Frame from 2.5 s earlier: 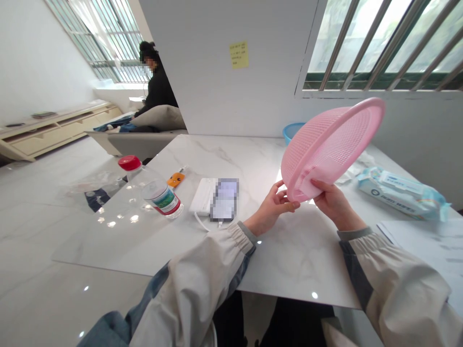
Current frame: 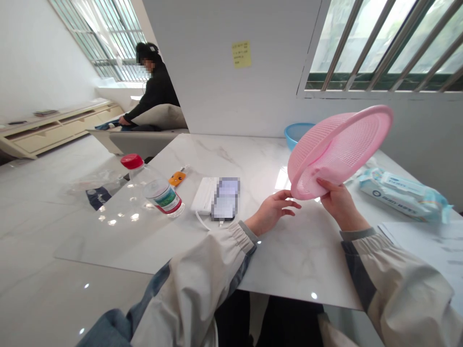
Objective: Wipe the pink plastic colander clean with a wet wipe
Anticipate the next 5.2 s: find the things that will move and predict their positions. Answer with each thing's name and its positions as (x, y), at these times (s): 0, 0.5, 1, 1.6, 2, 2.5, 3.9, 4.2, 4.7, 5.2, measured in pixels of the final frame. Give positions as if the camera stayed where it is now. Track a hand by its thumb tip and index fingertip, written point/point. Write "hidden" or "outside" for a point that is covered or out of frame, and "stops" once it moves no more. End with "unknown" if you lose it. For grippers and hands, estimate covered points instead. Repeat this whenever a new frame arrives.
pink plastic colander: (339, 151) (340, 152) (346, 154) (346, 150) (337, 155) (339, 149) (315, 154) (320, 159) (320, 165) (318, 161)
left hand: (299, 202)/(297, 197) (302, 199)/(294, 199) (298, 192)/(290, 194) (297, 195)/(292, 199) (288, 186)/(282, 191) (302, 201)/(297, 202) (293, 188)/(291, 195) (290, 188)/(286, 186) (281, 181)/(270, 176) (300, 199)/(285, 181)
right hand: (315, 178)/(322, 170) (316, 178)/(322, 170) (318, 177)/(324, 169) (315, 178)/(319, 169) (316, 178)/(321, 169) (313, 178)/(315, 169) (303, 185)/(299, 176) (309, 180)/(312, 171) (321, 175)/(328, 169) (311, 177)/(310, 171)

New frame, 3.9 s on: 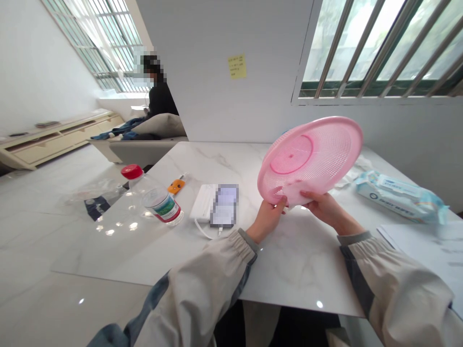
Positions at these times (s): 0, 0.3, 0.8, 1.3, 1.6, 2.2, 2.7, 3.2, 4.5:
pink plastic colander: (310, 160) (315, 164) (316, 170) (313, 167) (314, 168) (286, 158) (302, 160) (308, 163) (316, 169)
left hand: (290, 193)/(289, 201) (287, 194)/(284, 192) (278, 187)/(267, 182) (298, 204)/(282, 186) (291, 202)/(280, 185) (284, 194)/(274, 182) (292, 199)/(279, 183) (290, 204)/(282, 189) (296, 208)/(289, 191)
right hand: (300, 190)/(296, 181) (305, 185)/(308, 176) (317, 180)/(324, 173) (308, 182)/(307, 176) (310, 181)/(310, 176) (303, 185)/(299, 185) (302, 185)/(304, 183) (304, 185)/(308, 181) (306, 183)/(311, 174)

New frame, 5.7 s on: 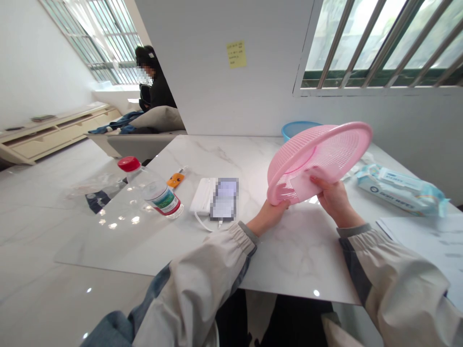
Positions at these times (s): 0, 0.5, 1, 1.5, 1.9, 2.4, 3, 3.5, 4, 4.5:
pink plastic colander: (318, 161) (319, 164) (319, 164) (317, 162) (316, 161) (314, 160) (311, 159) (310, 159) (316, 158) (326, 155)
left hand: (295, 201)/(287, 184) (293, 202)/(289, 187) (294, 202)/(292, 189) (291, 201)/(284, 182) (291, 202)/(283, 183) (290, 202)/(281, 179) (288, 201)/(277, 180) (289, 200)/(278, 182) (295, 199)/(282, 181) (301, 200)/(295, 189)

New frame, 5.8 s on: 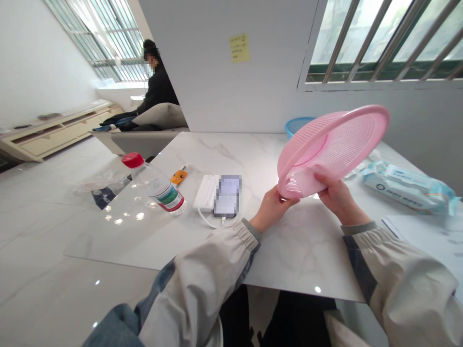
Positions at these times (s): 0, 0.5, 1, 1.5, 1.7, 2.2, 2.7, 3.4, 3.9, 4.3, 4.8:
pink plastic colander: (331, 151) (331, 151) (331, 151) (331, 150) (330, 151) (328, 149) (325, 148) (331, 146) (338, 143) stops
left hand: (302, 198)/(296, 195) (301, 198)/(297, 199) (304, 198)/(296, 196) (304, 197)/(296, 196) (303, 197)/(296, 197) (303, 196)/(297, 194) (306, 197)/(299, 198) (298, 189)/(292, 187) (304, 194)/(292, 176) (304, 194)/(297, 179) (295, 184)/(287, 170)

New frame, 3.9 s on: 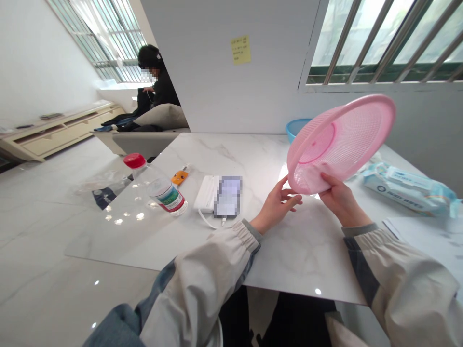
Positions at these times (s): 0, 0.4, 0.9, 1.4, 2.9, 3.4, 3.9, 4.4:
left hand: (305, 196)/(293, 178) (305, 196)/(298, 180) (296, 186)/(288, 172) (305, 196)/(296, 177) (296, 186)/(291, 176) (306, 195)/(297, 176) (298, 185)/(291, 175) (309, 199)/(297, 177)

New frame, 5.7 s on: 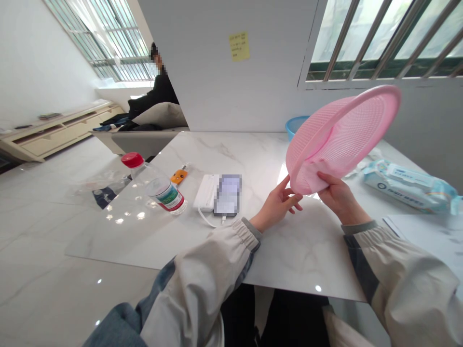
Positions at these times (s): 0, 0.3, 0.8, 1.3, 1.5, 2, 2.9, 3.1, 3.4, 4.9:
pink plastic colander: (340, 140) (339, 139) (337, 139) (339, 141) (340, 141) (330, 141) (328, 141) (328, 140) (327, 143) (336, 141)
left hand: (306, 196)/(296, 173) (301, 188)/(295, 171) (296, 185)/(293, 172) (292, 183)/(292, 173) (291, 182)/(292, 174) (290, 180)/(291, 180) (290, 179)/(290, 180) (290, 180)/(291, 179) (287, 178)/(287, 171) (303, 189)/(295, 172)

